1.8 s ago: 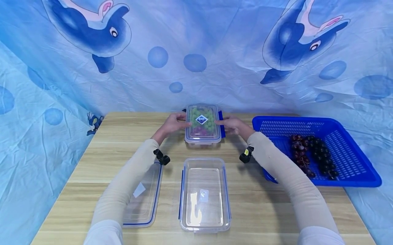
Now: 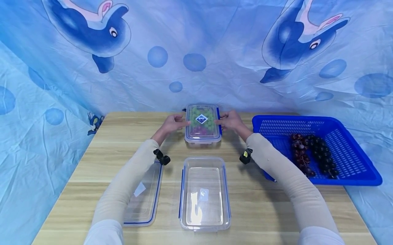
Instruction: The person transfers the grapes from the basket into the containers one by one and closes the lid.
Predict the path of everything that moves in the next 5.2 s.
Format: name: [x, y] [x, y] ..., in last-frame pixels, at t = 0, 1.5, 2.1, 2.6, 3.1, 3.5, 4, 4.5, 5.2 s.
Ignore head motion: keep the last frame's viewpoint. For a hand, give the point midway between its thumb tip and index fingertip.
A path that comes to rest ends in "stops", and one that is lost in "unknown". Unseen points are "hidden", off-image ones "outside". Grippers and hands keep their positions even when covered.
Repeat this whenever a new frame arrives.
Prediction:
left hand: [182, 119] [186, 123] [182, 114] [180, 123] [178, 157] [180, 184] [182, 202] stops
right hand: [214, 120] [213, 121] [216, 116] [220, 120] [231, 142] [232, 155] [235, 158] [252, 153] [311, 128]

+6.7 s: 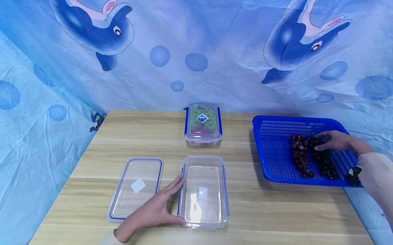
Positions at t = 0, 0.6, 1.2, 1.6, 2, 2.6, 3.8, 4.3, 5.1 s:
bunch of black grapes: [323, 157] [322, 151] [321, 145] [321, 135] [316, 124] [278, 126] [201, 189] [199, 190] [197, 188]

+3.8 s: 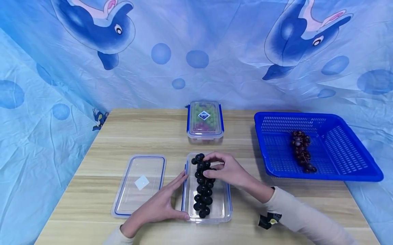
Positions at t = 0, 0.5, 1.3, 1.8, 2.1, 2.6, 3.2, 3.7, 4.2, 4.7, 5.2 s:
bunch of dark red grapes: [302, 150] [302, 150] [302, 150] [302, 150] [302, 150] [302, 150] [302, 150] [302, 150] [299, 149] [301, 146] [301, 135]
right hand: [200, 167] [195, 170] [196, 171] [219, 155] [248, 137] [286, 121] [298, 127] [302, 135] [298, 139] [301, 136] [306, 128]

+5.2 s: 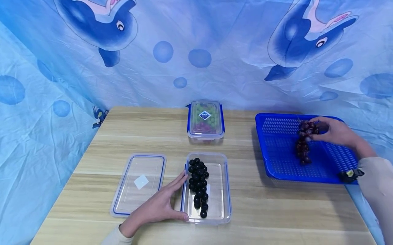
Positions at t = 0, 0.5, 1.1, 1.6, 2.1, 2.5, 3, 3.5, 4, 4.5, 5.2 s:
bunch of dark red grapes: [305, 140] [305, 130] [281, 132] [234, 166] [213, 180] [213, 187] [214, 179] [213, 183] [214, 183] [216, 184] [214, 192]
right hand: [308, 131] [310, 121] [287, 119] [244, 147] [217, 173] [213, 183] [211, 170] [208, 171] [209, 166] [203, 168] [208, 159]

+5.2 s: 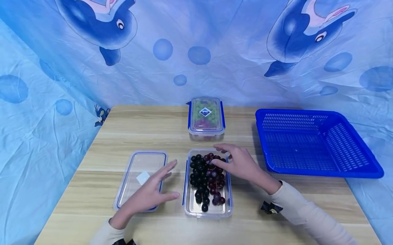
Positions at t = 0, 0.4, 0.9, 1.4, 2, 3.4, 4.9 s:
clear lid with white diamond label: [142, 180] [142, 180] [142, 180] [142, 181] [142, 179] [198, 135] [215, 137]
left hand: [173, 179] [145, 164] [128, 164] [122, 170] [120, 173] [173, 139] [183, 139]
right hand: [209, 155] [193, 157] [164, 171] [157, 174] [158, 176] [218, 135] [233, 137]

